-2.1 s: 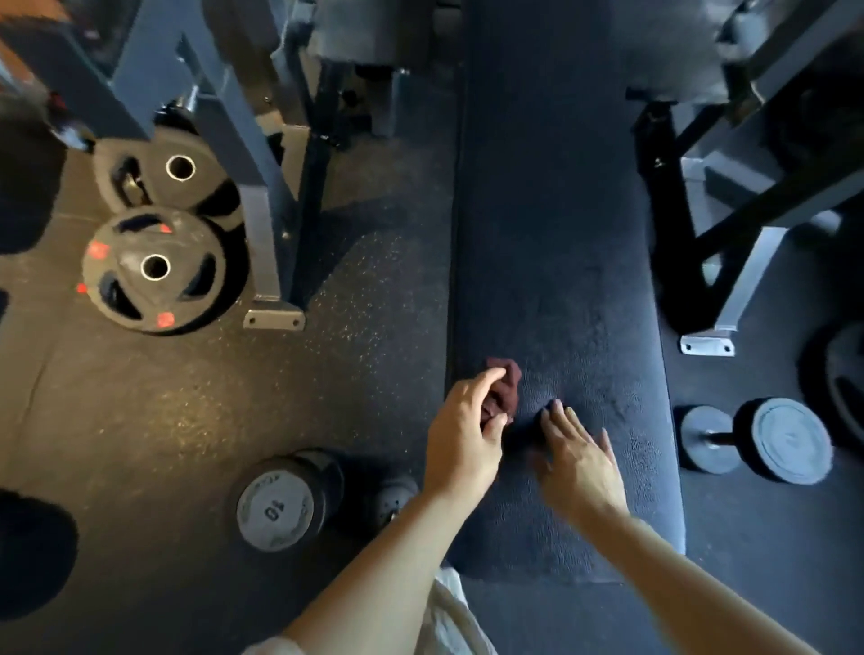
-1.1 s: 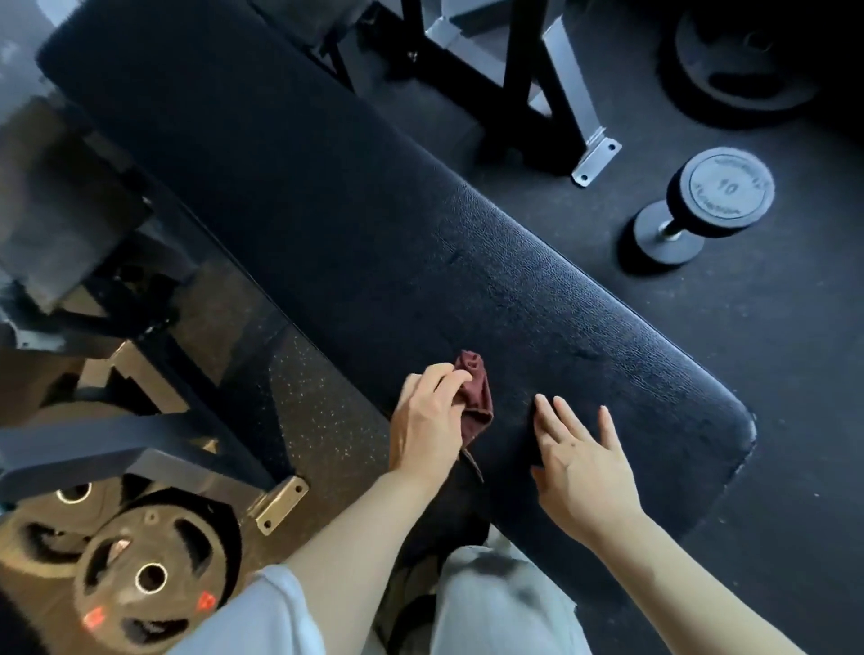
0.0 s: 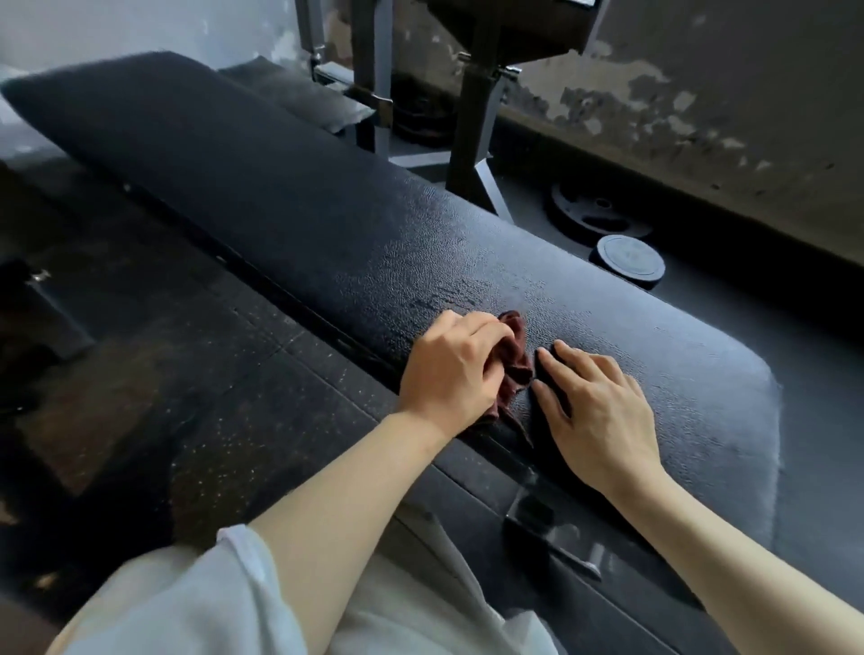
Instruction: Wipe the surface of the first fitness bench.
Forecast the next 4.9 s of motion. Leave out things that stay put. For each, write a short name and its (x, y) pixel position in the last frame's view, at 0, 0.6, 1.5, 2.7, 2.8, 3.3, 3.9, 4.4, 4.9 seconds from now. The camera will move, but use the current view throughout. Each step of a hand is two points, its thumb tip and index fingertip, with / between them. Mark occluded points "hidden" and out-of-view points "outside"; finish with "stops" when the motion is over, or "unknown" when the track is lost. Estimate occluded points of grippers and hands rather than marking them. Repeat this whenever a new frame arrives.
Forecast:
dark red cleaning cloth: (512, 362) (340, 378) (345, 350) (338, 365) (327, 354) (304, 346) (389, 401) (511, 506) (523, 502)
left hand: (490, 360)/(505, 342) (347, 396)/(330, 360) (348, 343)/(325, 328) (347, 357)/(333, 352) (323, 341)/(316, 337) (307, 334)/(299, 327) (394, 399)/(384, 381) (486, 461)/(478, 450) (512, 479)/(508, 473)
right hand: (536, 381)/(540, 354) (455, 376)/(447, 340) (413, 343)/(402, 325) (404, 337)/(396, 324) (406, 342)/(397, 326) (404, 336)/(398, 328) (459, 408)/(429, 356) (547, 454)/(514, 402) (592, 477)/(558, 424)

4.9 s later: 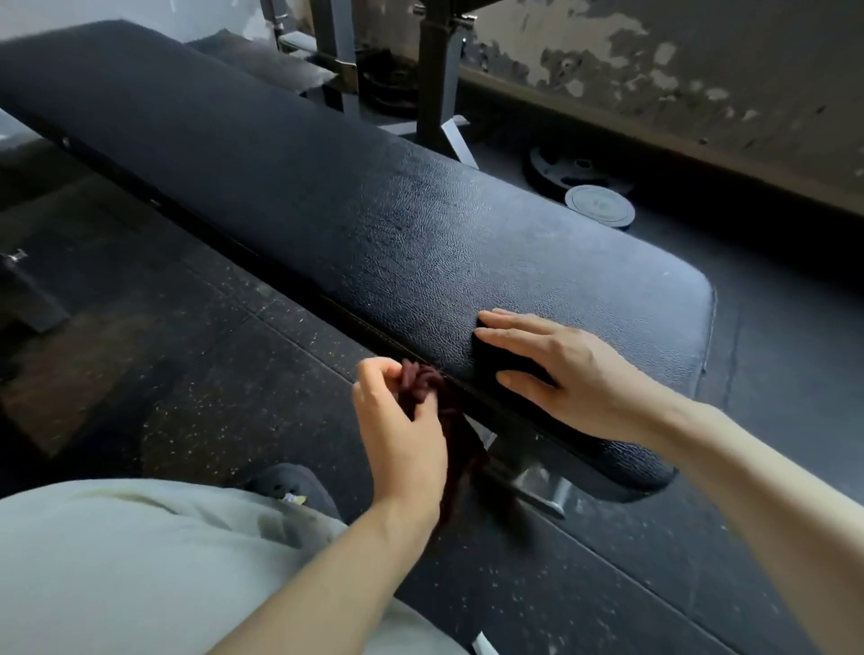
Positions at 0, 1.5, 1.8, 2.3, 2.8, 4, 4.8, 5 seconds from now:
dark red cleaning cloth: (435, 405) (422, 364) (354, 277) (430, 398) (451, 414) (531, 466) (535, 465) (582, 515)
left hand: (429, 388)/(413, 374) (406, 332)/(393, 308) (398, 321)/(415, 300) (447, 419)/(433, 378) (457, 412)/(448, 402) (542, 452)/(522, 435) (530, 447)/(525, 437) (563, 463)/(561, 455)
right hand: (501, 376)/(474, 333) (471, 351)/(464, 333) (470, 355)/(463, 333) (520, 386)/(500, 358) (513, 381)/(495, 352) (575, 396)/(556, 365) (605, 407)/(582, 377) (622, 406)/(602, 380)

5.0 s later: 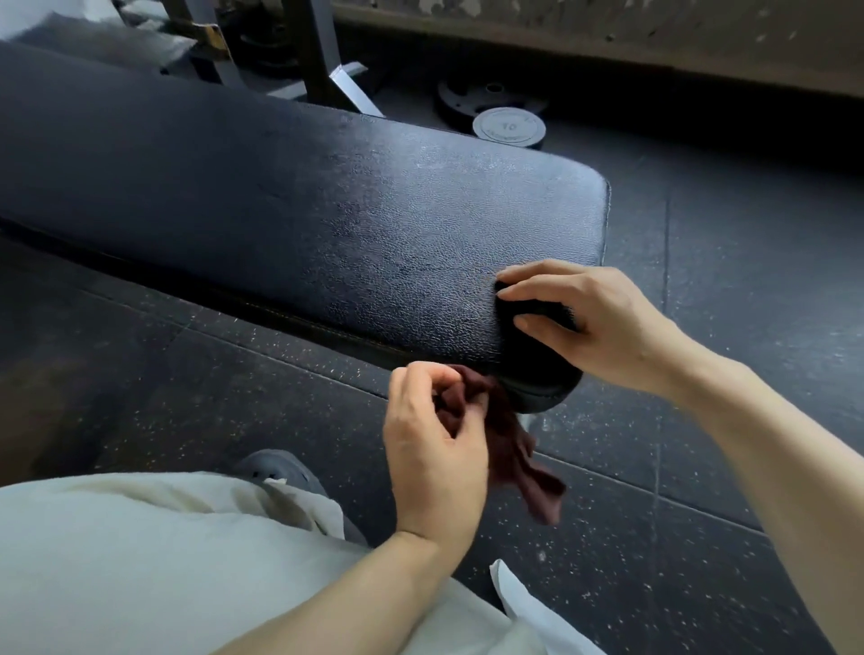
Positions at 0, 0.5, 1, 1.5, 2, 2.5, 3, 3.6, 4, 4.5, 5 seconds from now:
dark red cleaning cloth: (497, 432) (547, 441) (588, 454) (578, 391) (565, 414) (484, 416) (346, 353) (288, 344) (139, 276) (84, 257) (39, 266)
left hand: (476, 389)/(464, 382) (506, 387)/(503, 383) (595, 451)/(600, 425) (484, 391)/(504, 344) (476, 395)/(506, 349) (374, 370)/(406, 312) (324, 338)/(348, 327) (245, 325)/(228, 319) (122, 274)/(128, 261) (96, 244)/(88, 244) (2, 250)/outside
right hand: (521, 319)/(501, 299) (547, 327)/(537, 285) (576, 473)/(590, 409) (584, 392)/(589, 371) (550, 443)/(538, 412) (512, 423)/(487, 377) (369, 377)/(321, 305) (314, 288)/(300, 275) (223, 267)/(188, 258) (143, 255)/(129, 255) (35, 207)/(12, 217)

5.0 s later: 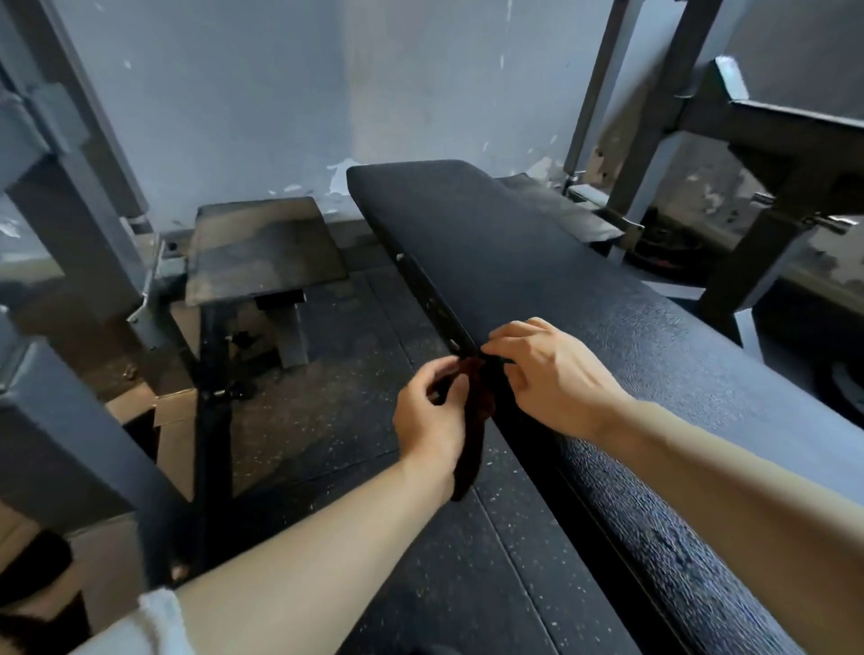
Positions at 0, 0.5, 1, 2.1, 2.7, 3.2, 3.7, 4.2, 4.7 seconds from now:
dark red cleaning cloth: (471, 405) (438, 350) (449, 367) (429, 366) (425, 343) (425, 312) (415, 308) (431, 329) (431, 349)
left hand: (459, 376)/(464, 361) (422, 328)/(418, 323) (453, 343)/(452, 342) (417, 328)/(411, 323) (419, 312)/(417, 307) (438, 336)/(441, 299) (418, 288)/(414, 281) (443, 344)/(436, 301) (430, 313)/(417, 290)
right hand: (516, 368)/(488, 359) (468, 335)/(461, 333) (475, 340)/(458, 330) (473, 343)/(455, 331) (458, 289)/(446, 288) (459, 292)/(441, 285) (460, 291)/(441, 288) (459, 294)/(442, 288) (459, 294)/(441, 278)

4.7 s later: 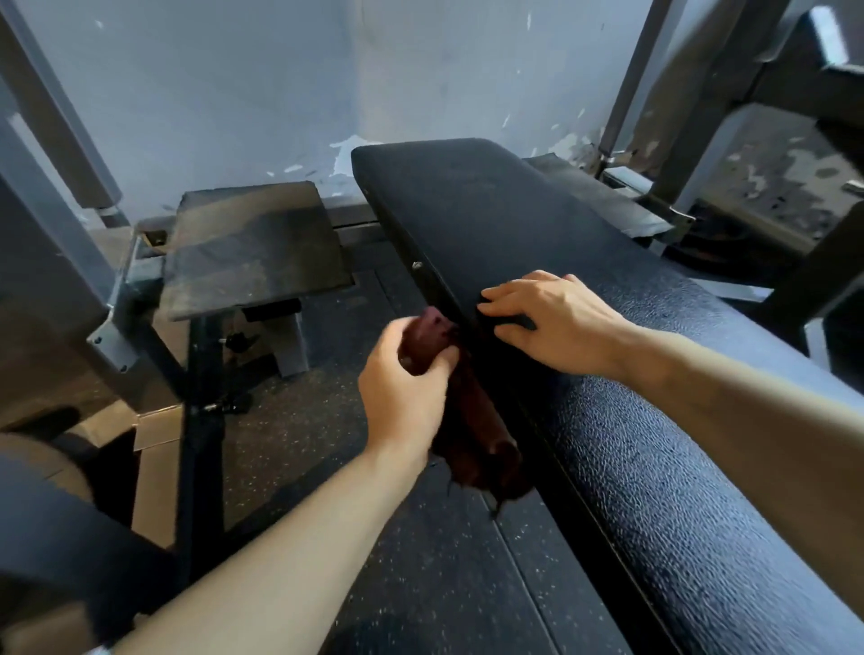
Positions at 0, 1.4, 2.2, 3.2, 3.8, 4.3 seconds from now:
dark red cleaning cloth: (462, 398) (440, 283) (394, 305) (417, 297) (365, 248) (414, 283)
left hand: (459, 350)/(443, 320) (452, 290)/(437, 260) (378, 258)/(375, 247) (420, 294)/(420, 262) (360, 229)/(348, 218) (406, 277)/(398, 248)
right hand: (495, 321)/(471, 298) (526, 280)/(499, 263) (536, 326)/(513, 310) (439, 259)/(442, 273) (437, 263)/(437, 272) (432, 235)/(432, 247)

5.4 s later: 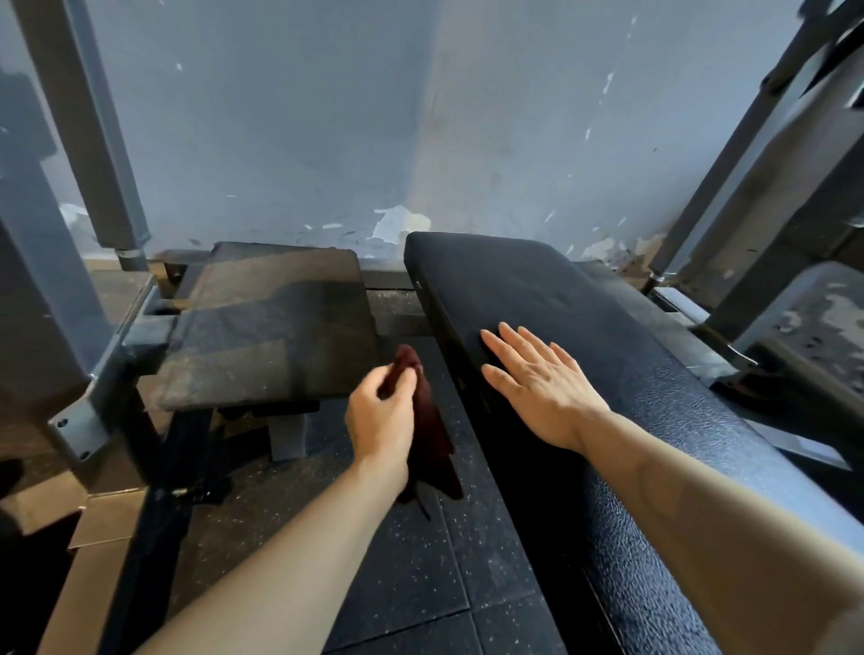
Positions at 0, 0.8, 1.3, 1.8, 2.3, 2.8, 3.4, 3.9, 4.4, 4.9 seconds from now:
dark red cleaning cloth: (424, 419) (474, 461) (464, 406) (456, 392) (422, 309) (410, 287) (383, 272) (400, 280) (409, 321) (397, 268)
left hand: (406, 369)/(411, 365) (476, 406)/(466, 410) (457, 387)/(460, 366) (455, 366)/(449, 372) (421, 301)/(418, 282) (419, 279)/(420, 276) (384, 257)/(368, 254) (411, 275)/(408, 256) (421, 314)/(418, 303) (411, 262)/(404, 261)
right hand: (487, 366)/(482, 326) (486, 365)/(483, 326) (485, 365)/(482, 325) (485, 366)/(481, 326) (455, 309)/(447, 279) (449, 298)/(444, 269) stops

